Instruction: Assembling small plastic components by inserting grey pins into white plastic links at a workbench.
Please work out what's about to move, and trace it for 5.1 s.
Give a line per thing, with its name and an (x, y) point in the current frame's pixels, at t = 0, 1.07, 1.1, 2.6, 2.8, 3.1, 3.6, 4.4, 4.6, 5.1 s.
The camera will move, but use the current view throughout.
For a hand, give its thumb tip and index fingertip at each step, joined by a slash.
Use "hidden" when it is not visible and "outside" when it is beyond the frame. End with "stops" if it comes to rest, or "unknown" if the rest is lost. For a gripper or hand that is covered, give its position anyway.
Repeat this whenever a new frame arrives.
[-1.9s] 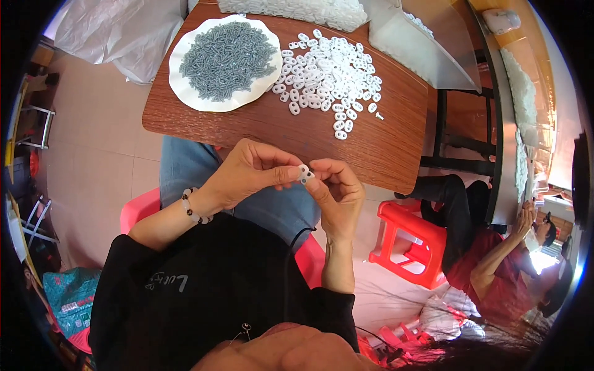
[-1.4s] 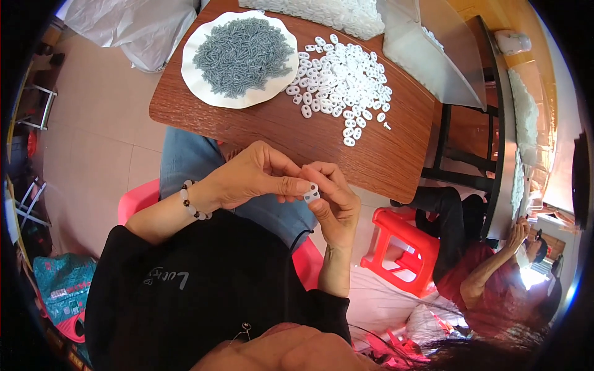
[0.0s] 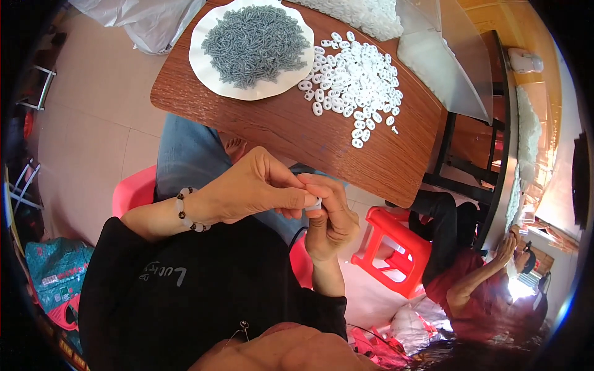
white plastic link assembly: (315, 203) (336, 178) (338, 178) hidden hidden hidden hidden hidden hidden hidden
left hand: (309, 199)/(309, 204) (331, 175)/(331, 182) (333, 175)/(332, 182) (471, 49)/(456, 41) (452, 55)/(432, 45) (439, 71)/(424, 65) (313, 146)/(297, 150) (316, 146)/(299, 147) (316, 144)/(301, 147) (315, 133)/(318, 133)
right hand: (308, 206)/(307, 184) (336, 191)/(338, 153) (338, 191)/(340, 152) (376, 187)/(375, 159) (378, 184)/(374, 160) (369, 163)/(363, 151) (381, 110)/(381, 103) (376, 103)/(382, 97) (376, 100)/(382, 97) (351, 136)/(352, 126)

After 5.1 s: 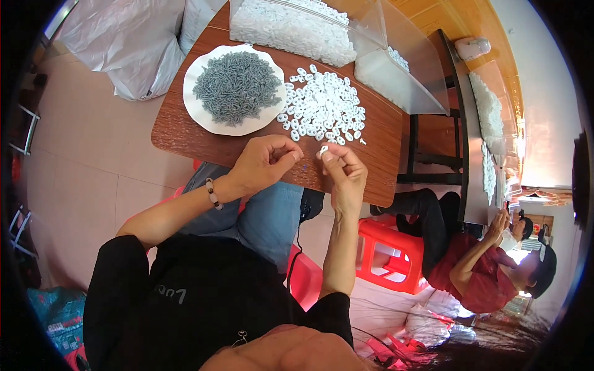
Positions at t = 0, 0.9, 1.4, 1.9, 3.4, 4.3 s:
white oval plastic link: (324, 149) (324, 156) (325, 159) hidden hidden (309, 165)
left hand: (297, 157)/(299, 156) (229, 98)/(231, 84) (228, 84)/(226, 81) (239, 74)/(241, 73) (309, 162)/(309, 170) (302, 159)/(301, 162)
right hand: (326, 154)/(326, 146) (315, 163)/(316, 155) (325, 160)/(324, 153) (325, 156)/(319, 157) (312, 170)/(314, 165) (314, 164)/(312, 159)

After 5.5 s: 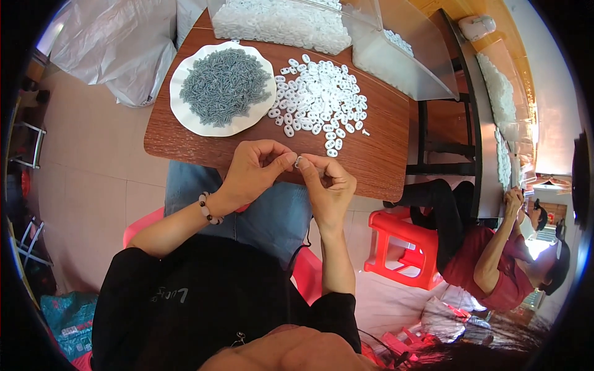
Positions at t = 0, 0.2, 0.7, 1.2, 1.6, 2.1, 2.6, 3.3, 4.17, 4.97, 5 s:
white oval plastic link: (298, 161) (297, 162) (300, 159) (303, 159) (300, 159) (297, 160) (302, 156) (357, 157) (343, 152) (334, 155) (333, 154)
small grey pin: hidden hidden hidden (297, 158) (297, 158) (296, 157) (296, 157) (354, 152) hidden (330, 148) (330, 148)
left hand: (294, 157)/(294, 161) (292, 159)/(293, 161) (293, 156)/(297, 161) (287, 151)/(294, 158) (293, 156)/(294, 159) (292, 155)/(295, 157) (285, 146)/(294, 157) (313, 134)/(319, 123) (312, 140)/(314, 132) (294, 164)/(296, 163) (294, 166)/(296, 165)
right hand: (304, 164)/(304, 157) (303, 164)/(303, 158) (306, 160)/(305, 155) (308, 160)/(307, 155) (305, 161)/(306, 156) (302, 161)/(302, 156) (308, 156)/(307, 151) (364, 159)/(363, 153) (348, 155)/(348, 148) (341, 156)/(339, 149) (340, 156)/(339, 149)

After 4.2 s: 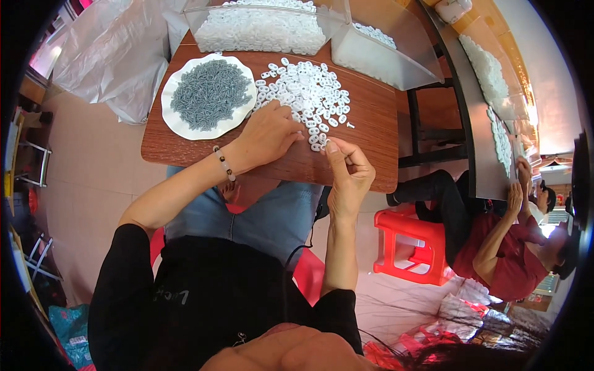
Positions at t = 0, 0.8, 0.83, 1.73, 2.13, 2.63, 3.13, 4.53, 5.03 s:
white oval plastic link: (326, 145) (315, 148) (314, 147) (292, 160) (286, 162) (286, 163) (285, 164) (275, 179) (273, 185)
small grey pin: hidden (311, 141) (311, 141) (287, 155) (281, 159) (279, 159) (279, 161) hidden hidden
white oval plastic link: hidden (279, 163) (279, 164) (275, 153) (270, 151) (272, 155) (273, 156) (271, 176) (271, 184)
left hand: (297, 138)/(299, 130) (279, 161)/(283, 160) (279, 163)/(282, 163) (268, 150)/(275, 152) (262, 147)/(269, 151) (264, 151)/(273, 155) (266, 153)/(273, 155) (268, 177)/(267, 189) (266, 187)/(262, 197)
right hand: (331, 148)/(331, 141) (322, 148)/(320, 142) (321, 148)/(320, 142) (299, 161)/(299, 155) (292, 163)/(291, 159) (291, 162)/(293, 159) (290, 164)/(293, 160) (275, 184)/(263, 162) (268, 192)/(261, 167)

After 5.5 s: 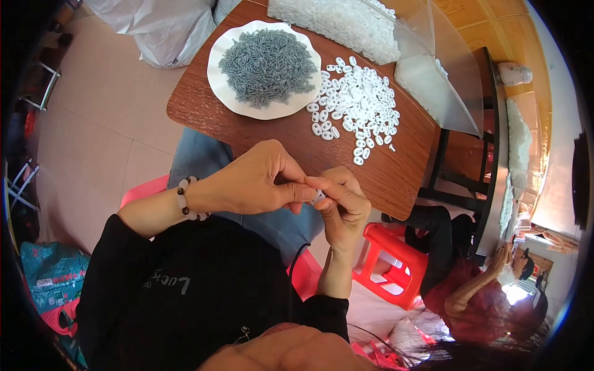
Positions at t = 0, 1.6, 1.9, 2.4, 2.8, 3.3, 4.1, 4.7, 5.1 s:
white oval plastic link: (319, 197) hidden (319, 186) (322, 173) (322, 171) (324, 166) hidden hidden hidden
white oval plastic link: (316, 196) hidden (316, 184) (320, 171) (321, 169) (323, 164) hidden hidden hidden
left hand: (315, 197)/(295, 208) (312, 194)/(314, 197) (319, 186)/(311, 197) (316, 173)/(318, 178) (312, 173)/(320, 175) (319, 169)/(323, 173) (453, 67)/(441, 64) (299, 175)/(302, 173) (295, 171)/(302, 167)
right hand: (308, 204)/(312, 177) (306, 193)/(308, 182) (320, 190)/(314, 172) (330, 179)/(321, 163) (329, 175)/(325, 162) (330, 167)/(326, 156) (394, 179)/(388, 168) (350, 154)/(351, 149) (327, 129)/(329, 124)

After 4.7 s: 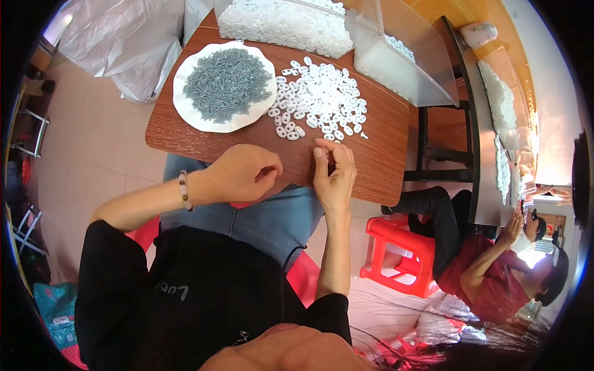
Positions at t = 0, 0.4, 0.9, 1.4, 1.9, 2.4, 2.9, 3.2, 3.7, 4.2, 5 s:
white oval plastic link: hidden hidden hidden (284, 147) (273, 162) (270, 170) (273, 171) (276, 174) (294, 170) stops
left hand: (272, 179)/(276, 176) (270, 176)/(276, 171) (266, 174)/(272, 166) (269, 163)/(275, 163) (271, 168)/(275, 173) (267, 169)/(268, 175) (269, 171)/(270, 176) (272, 173)/(271, 181) (242, 132)/(243, 124) (217, 85)/(216, 80) (227, 64)/(224, 69)
right hand: (320, 150)/(321, 145) (292, 130)/(292, 125) (284, 119)/(287, 114) (293, 149)/(292, 143) (279, 174)/(276, 164) (273, 177)/(276, 165) (276, 174)/(276, 166) (277, 179)/(279, 171) (293, 171)/(294, 171) stops

